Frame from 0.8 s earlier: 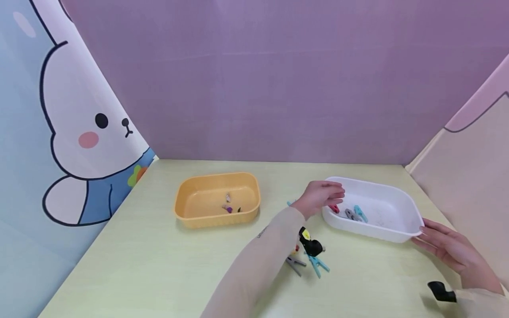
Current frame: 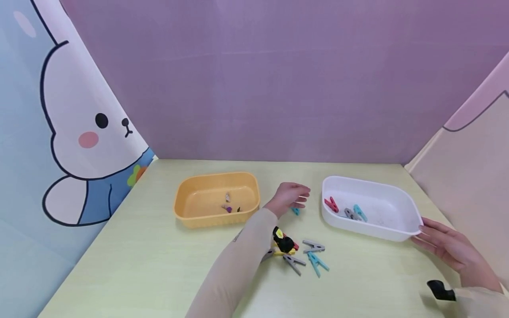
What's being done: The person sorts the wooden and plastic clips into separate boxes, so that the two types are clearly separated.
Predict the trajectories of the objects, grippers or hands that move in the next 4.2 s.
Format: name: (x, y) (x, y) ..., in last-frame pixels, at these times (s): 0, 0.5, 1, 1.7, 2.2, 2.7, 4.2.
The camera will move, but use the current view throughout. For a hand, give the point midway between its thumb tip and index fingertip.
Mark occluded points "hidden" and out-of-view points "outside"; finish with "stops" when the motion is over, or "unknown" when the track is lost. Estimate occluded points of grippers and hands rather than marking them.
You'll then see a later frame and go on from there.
teal plastic clip: (296, 210) (296, 209) (296, 209) (299, 203) (298, 204) (299, 201) (330, 184)
left hand: (309, 190) (297, 197) (296, 199) (296, 204) (296, 204) (297, 199) (328, 184)

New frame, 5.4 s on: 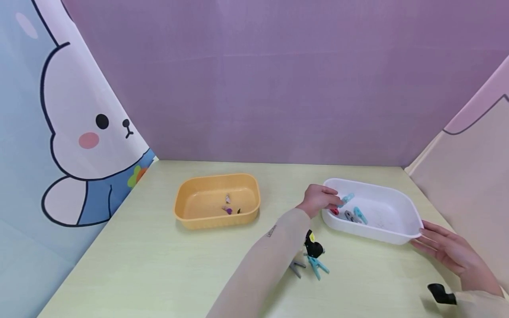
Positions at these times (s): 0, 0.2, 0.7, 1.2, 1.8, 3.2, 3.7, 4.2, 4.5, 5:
teal plastic clip: (346, 200) (341, 215) stops
left hand: (340, 197) (339, 198) (340, 197) (341, 199) (325, 202) (270, 243) (270, 255) (269, 258) (269, 256) (271, 252)

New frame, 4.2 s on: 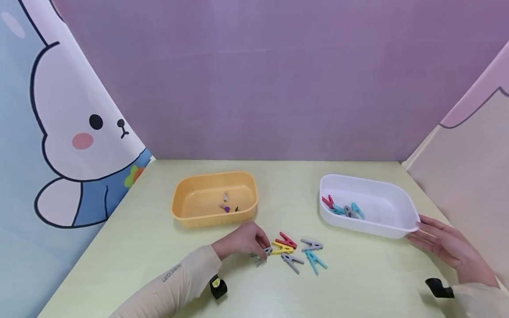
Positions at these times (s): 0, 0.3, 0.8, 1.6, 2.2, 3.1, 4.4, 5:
grey plastic clip: (263, 254) (263, 253) (264, 251) (288, 226) (303, 211) (319, 193) (335, 191) (337, 196)
left hand: (267, 255) (267, 254) (268, 249) (291, 222) (304, 206) (319, 189) (330, 187) (329, 188)

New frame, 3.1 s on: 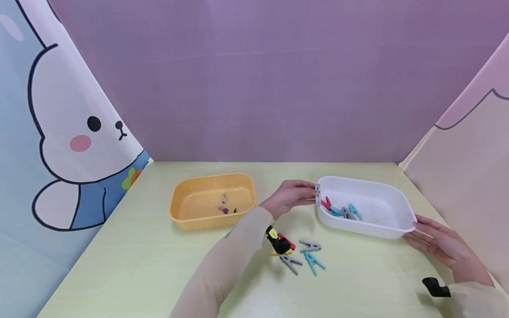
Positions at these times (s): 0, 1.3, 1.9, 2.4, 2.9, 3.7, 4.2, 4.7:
grey plastic clip: (317, 194) (333, 193) (336, 197) stops
left hand: (317, 190) (328, 188) (327, 189) (328, 189) (325, 192) (302, 217) (290, 232) (286, 239)

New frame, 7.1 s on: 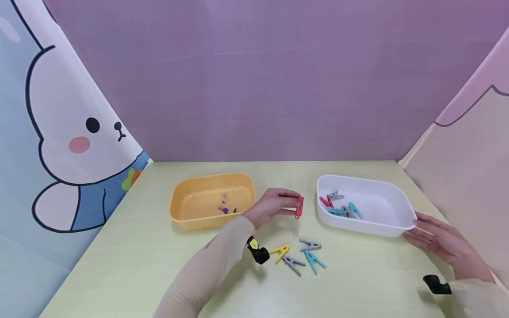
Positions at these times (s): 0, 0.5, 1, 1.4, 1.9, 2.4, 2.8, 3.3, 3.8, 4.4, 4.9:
red plastic clip: (299, 208) (313, 201) (326, 197) (332, 196) (334, 196) (341, 200) stops
left hand: (300, 200) (312, 193) (323, 189) (326, 186) (328, 188) (327, 188) (325, 187) (316, 193) (304, 211) (288, 236) (287, 248)

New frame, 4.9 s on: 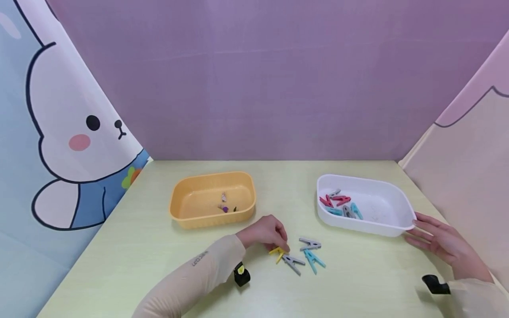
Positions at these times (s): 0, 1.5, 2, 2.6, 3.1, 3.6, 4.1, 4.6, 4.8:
yellow plastic clip: (278, 253) (288, 235) (297, 221) (308, 205) (321, 197) (330, 196) (336, 196) (337, 208) (337, 208)
left hand: (287, 247) (293, 228) (298, 214) (306, 199) (316, 191) (323, 189) (330, 189) stops

